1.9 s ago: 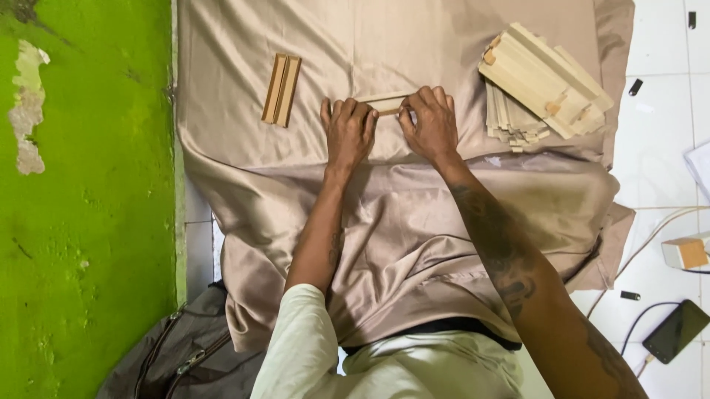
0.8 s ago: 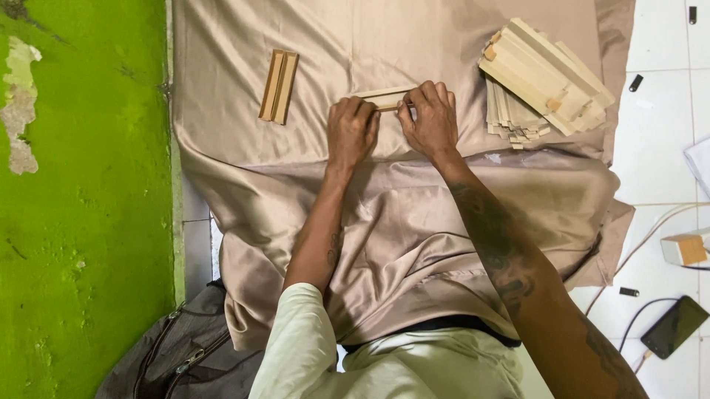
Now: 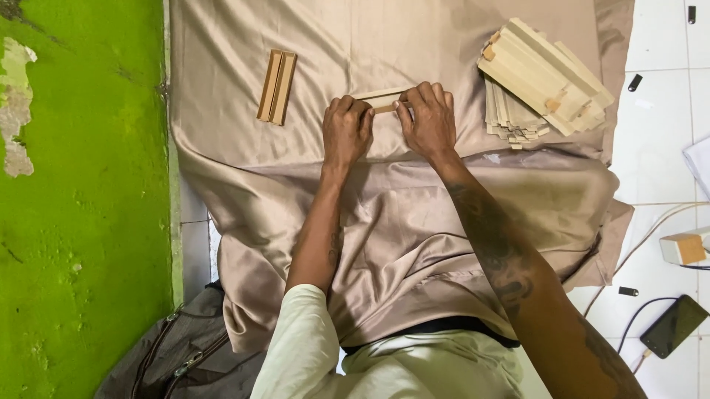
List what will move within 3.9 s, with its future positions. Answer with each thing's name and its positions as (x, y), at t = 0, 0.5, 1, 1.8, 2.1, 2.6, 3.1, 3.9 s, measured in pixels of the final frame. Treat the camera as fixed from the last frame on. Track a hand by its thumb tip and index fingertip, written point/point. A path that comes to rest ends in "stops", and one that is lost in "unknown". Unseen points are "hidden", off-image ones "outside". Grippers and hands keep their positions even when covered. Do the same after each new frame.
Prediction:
left hand: (371, 110)/(369, 111) (368, 104)/(366, 102) (369, 124)/(366, 105) (365, 116)/(365, 85) (371, 127)/(378, 111) (376, 122)/(375, 114) (378, 124)/(378, 105) (383, 116)/(374, 114)
right hand: (396, 105)/(403, 104) (403, 98)/(406, 94) (387, 117)/(396, 95) (395, 109)/(393, 97) (392, 111)/(391, 104) (398, 111)/(407, 78) (401, 110)/(396, 88) (403, 108)/(403, 96)

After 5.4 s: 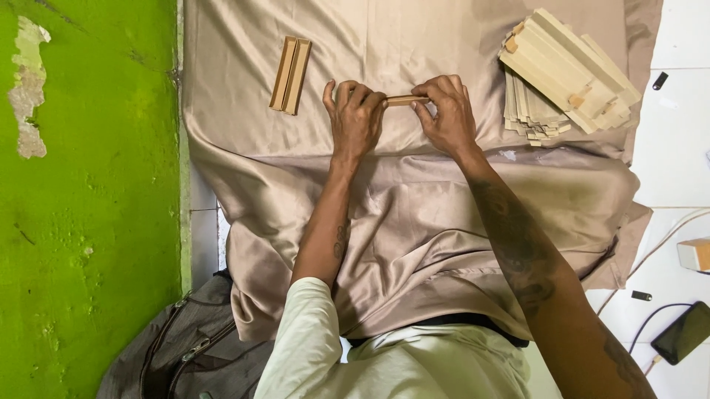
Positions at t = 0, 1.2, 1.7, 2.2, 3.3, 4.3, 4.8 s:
cardboard tray blank: (398, 100) (391, 95) (389, 95) (387, 97) (400, 110) (396, 120) (384, 97)
left hand: (386, 100)/(383, 99) (389, 100)/(388, 96) (390, 101)/(386, 96) (388, 100)/(392, 91) (406, 110)/(410, 107) (372, 99)/(370, 88) (343, 96)/(346, 79)
right hand: (414, 105)/(413, 94) (419, 98)/(419, 96) (421, 96)/(420, 88) (428, 98)/(427, 73) (432, 106)/(438, 72) (402, 124)/(401, 106) (408, 119)/(418, 87)

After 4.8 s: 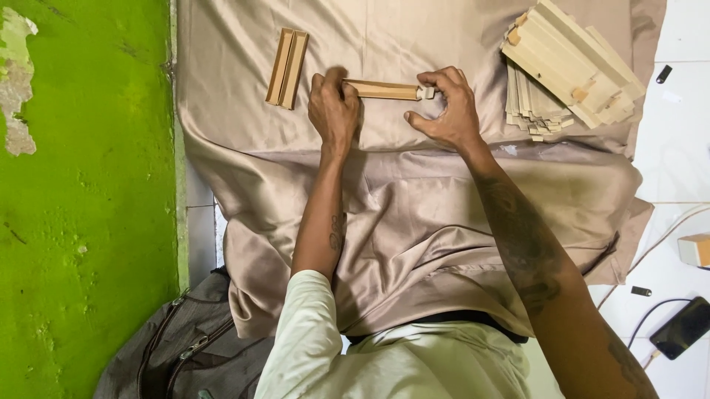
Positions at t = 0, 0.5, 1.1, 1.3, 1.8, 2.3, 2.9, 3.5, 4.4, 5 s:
cardboard tray blank: (384, 91) (391, 95) (399, 89) (397, 89) (391, 90) (388, 91) (385, 95) (385, 96) (394, 106) (392, 102)
left hand: (341, 90)/(344, 72) (380, 101)/(365, 89) (406, 105)/(408, 92) (410, 103)/(409, 88) (407, 93)/(403, 88) (403, 94)/(398, 93) (399, 96)/(399, 95) (400, 97)/(399, 95) (420, 112)/(415, 107) (408, 106)/(404, 103)
right hand: (408, 114)/(419, 80) (416, 99)/(415, 82) (418, 94)/(431, 88) (418, 91)/(433, 86) (417, 93)/(423, 85) (424, 94)/(424, 85) (421, 94)/(419, 81) (417, 90)/(424, 73) (431, 98)/(428, 93) (417, 113)/(419, 104)

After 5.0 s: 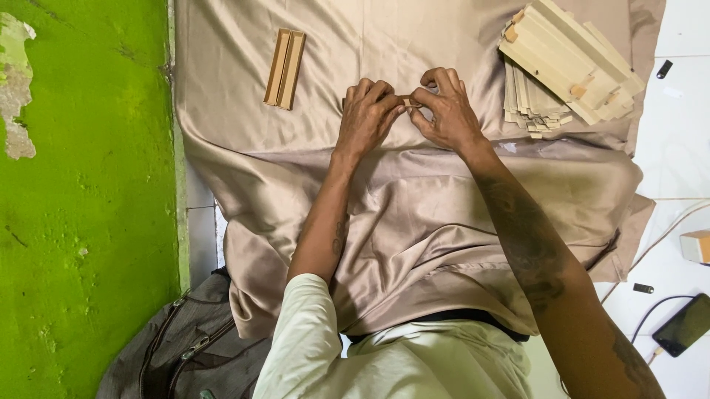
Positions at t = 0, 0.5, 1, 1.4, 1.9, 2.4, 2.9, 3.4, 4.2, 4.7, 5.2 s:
cardboard tray blank: (388, 102) (384, 93) (382, 96) (383, 96) (382, 96) (386, 96) (383, 98) (382, 98) (272, 63) stops
left hand: (404, 106)/(400, 103) (388, 98)/(386, 79) (361, 108)/(356, 85) (355, 112)/(357, 90) (344, 109)/(359, 88) (362, 103)/(364, 100) (359, 103)/(361, 95) (355, 106)/(357, 93) (272, 94)/(259, 87) (294, 71)/(278, 63) (360, 81)/(358, 78)
right hand: (413, 113)/(416, 104) (410, 105)/(418, 61) (411, 105)/(410, 89) (414, 102)/(414, 78) (419, 95)/(417, 93) (415, 94)/(417, 93) (410, 101)/(415, 94) (410, 99)/(409, 91) (410, 100)/(412, 94) (417, 94)/(418, 84) (557, 90)/(551, 86)

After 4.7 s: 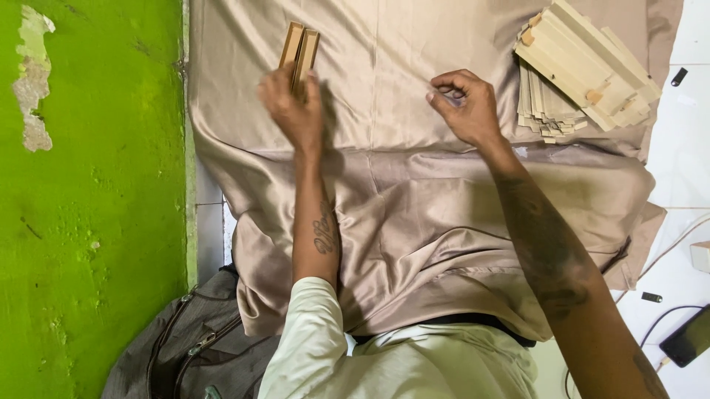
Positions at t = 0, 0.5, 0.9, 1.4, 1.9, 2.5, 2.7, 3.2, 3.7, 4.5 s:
cardboard tray blank: (579, 63) (580, 60) (588, 57) (427, 90) stops
left hand: (309, 70)/(293, 62) (375, 82)/(373, 79) (374, 83)/(373, 81) (377, 102)/(395, 69) (381, 117)/(383, 99) (383, 118)/(384, 102) (382, 115)/(383, 103) (387, 98)/(384, 99) (391, 99)/(379, 111) (403, 107)/(401, 105)
right hand: (430, 96)/(432, 86) (573, 95)/(566, 91) (569, 76)/(564, 79) (445, 108)/(433, 94) (446, 115)/(461, 100) (461, 118)/(462, 99) (468, 114)/(468, 99) (472, 94)/(460, 89) (460, 98)/(466, 99) (452, 107)/(445, 99)

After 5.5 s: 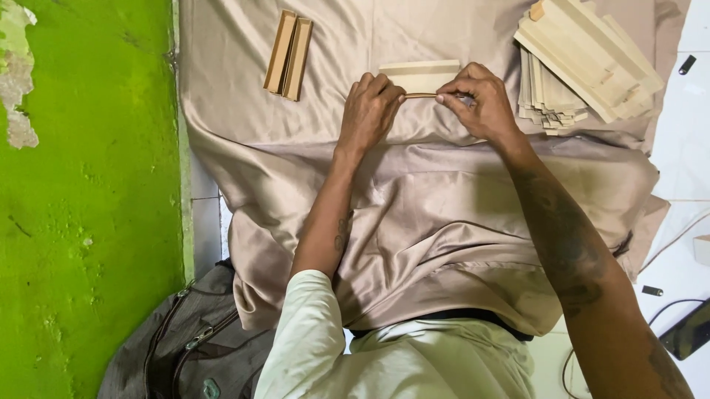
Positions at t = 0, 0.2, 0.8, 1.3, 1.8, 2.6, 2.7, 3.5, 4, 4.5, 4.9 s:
cardboard tray blank: (420, 80) (418, 82) (419, 80) (418, 79) (417, 80) (417, 80) (416, 79) (424, 70) (435, 77) (426, 85) (425, 81)
left hand: (403, 96)/(400, 94) (402, 90)/(397, 95) (393, 89)/(392, 90) (398, 96)/(399, 93) (409, 112)/(396, 103) (440, 120)/(398, 94) (435, 116)/(398, 92) (414, 111)/(425, 80) (407, 111)/(426, 83) (386, 94)/(402, 86) (406, 92)/(397, 86)
right hand: (438, 98)/(441, 94) (439, 92)/(444, 93) (442, 86)/(444, 82) (441, 102)/(434, 86) (432, 102)/(434, 88) (435, 98)/(441, 86) (439, 94)/(448, 81) (449, 98)/(450, 50) (443, 98)/(441, 61) (442, 87)/(448, 88) (456, 86)/(446, 83)

